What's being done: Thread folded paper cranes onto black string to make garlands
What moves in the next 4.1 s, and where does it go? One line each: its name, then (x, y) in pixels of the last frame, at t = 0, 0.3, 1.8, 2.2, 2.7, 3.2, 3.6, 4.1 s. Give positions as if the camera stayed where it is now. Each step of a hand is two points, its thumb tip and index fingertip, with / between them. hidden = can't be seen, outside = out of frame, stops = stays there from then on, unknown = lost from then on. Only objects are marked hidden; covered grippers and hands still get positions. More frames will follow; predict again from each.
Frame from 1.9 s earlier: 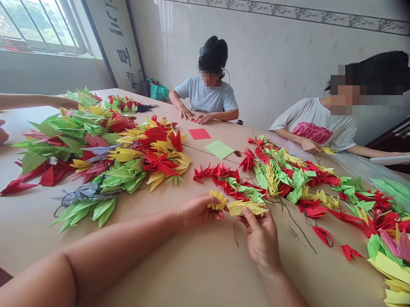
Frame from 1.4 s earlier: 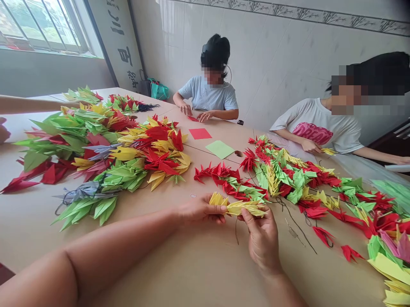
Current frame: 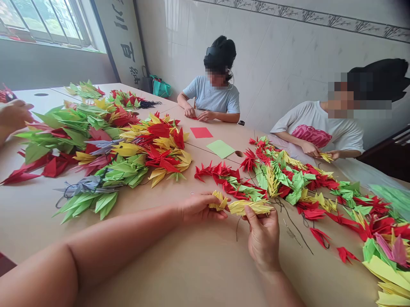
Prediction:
left hand: (224, 202)/(228, 202) (224, 207)/(227, 204) (229, 202)/(228, 213) (231, 209)/(225, 211) (231, 204)/(227, 209) (225, 208)/(230, 208) (223, 210)/(232, 213) (232, 213)/(234, 200)
right hand: (248, 206)/(256, 205) (248, 207)/(258, 206) (240, 209)/(250, 207) (239, 210)/(248, 205) (239, 207)/(252, 204) (246, 206)/(262, 206) (238, 209)/(254, 205) (235, 209)/(247, 200)

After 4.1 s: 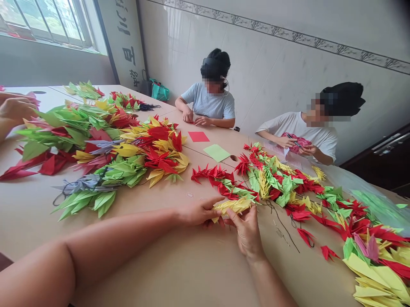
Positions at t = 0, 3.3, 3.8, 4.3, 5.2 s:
yellow paper crane garland: (233, 206) (282, 188) (274, 176) (295, 197) (295, 197)
red and green paper crane garland: (233, 186) (233, 186) (233, 186) (233, 186) (234, 199)
right hand: (229, 208)/(240, 200) (279, 178)/(287, 171) (266, 178)/(277, 164) (247, 210)/(241, 209) (240, 268)/(236, 242)

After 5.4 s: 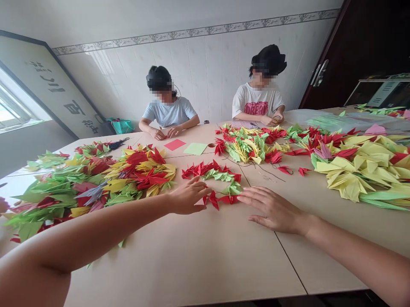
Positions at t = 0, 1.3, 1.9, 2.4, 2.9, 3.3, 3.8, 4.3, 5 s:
red and green paper crane garland: (220, 176) (217, 178) (217, 178) (220, 177) (218, 179) (218, 181) (220, 186) (218, 187) (225, 182)
red paper crane garland: (216, 199) (211, 197) (211, 197) (211, 197) (207, 187) (203, 194) (206, 201) (206, 201) (214, 205)
right hand: (249, 216)/(237, 199) (207, 151)/(189, 147) (207, 136)/(188, 134) (240, 183)/(228, 178) (237, 186)/(229, 186) (238, 191)/(232, 191) (240, 182)/(235, 177) (238, 187)/(237, 191) (240, 186)/(236, 188)

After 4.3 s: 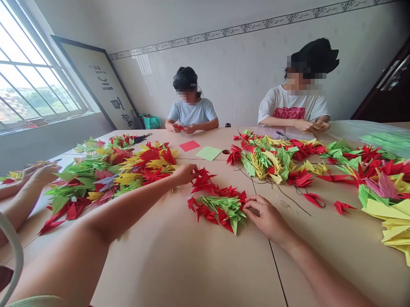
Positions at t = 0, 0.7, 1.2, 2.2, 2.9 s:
red and green paper crane garland: (222, 200) (230, 198) (225, 200) (225, 203) (227, 203)
red paper crane garland: (208, 212) (215, 219) (205, 215) (210, 217) (196, 222)
single red paper crane: hidden hidden hidden (212, 231) (196, 246)
left hand: (196, 174)/(197, 174) (228, 209)/(231, 211) (216, 197)/(215, 198) (219, 198)/(213, 202) (190, 216)/(187, 221)
right hand: (244, 208)/(243, 211) (246, 208)/(242, 208) (246, 209)/(241, 211) (237, 215)/(232, 216) (252, 199)/(249, 200)

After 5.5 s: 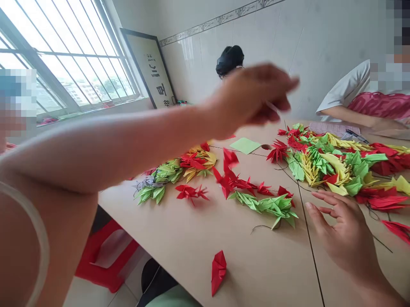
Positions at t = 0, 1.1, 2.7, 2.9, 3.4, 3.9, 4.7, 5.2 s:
red paper crane garland: hidden (235, 221) (226, 208) stops
single red paper crane: (218, 271) (218, 271) (218, 271) (225, 253) (231, 255) (296, 261) hidden hidden
right hand: (310, 203)/(311, 193) (283, 223)/(277, 217) (218, 288)/(215, 264) (221, 264)/(213, 261) (243, 272)/(237, 254) (298, 267)/(293, 265) (354, 230)/(340, 224) (377, 241)/(361, 221)

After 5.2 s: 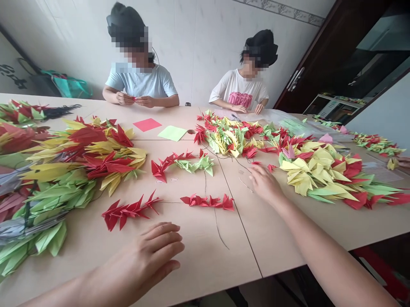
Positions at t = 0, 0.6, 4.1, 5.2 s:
single red paper crane: hidden (265, 182) (265, 182) (251, 202)
left hand: (174, 263)/(189, 251) (174, 257)/(186, 250) (153, 231)/(159, 200) (211, 221)/(209, 203)
right hand: (254, 177)/(247, 169) (262, 178)/(257, 174) (243, 201)/(240, 191) (244, 200)/(241, 189)

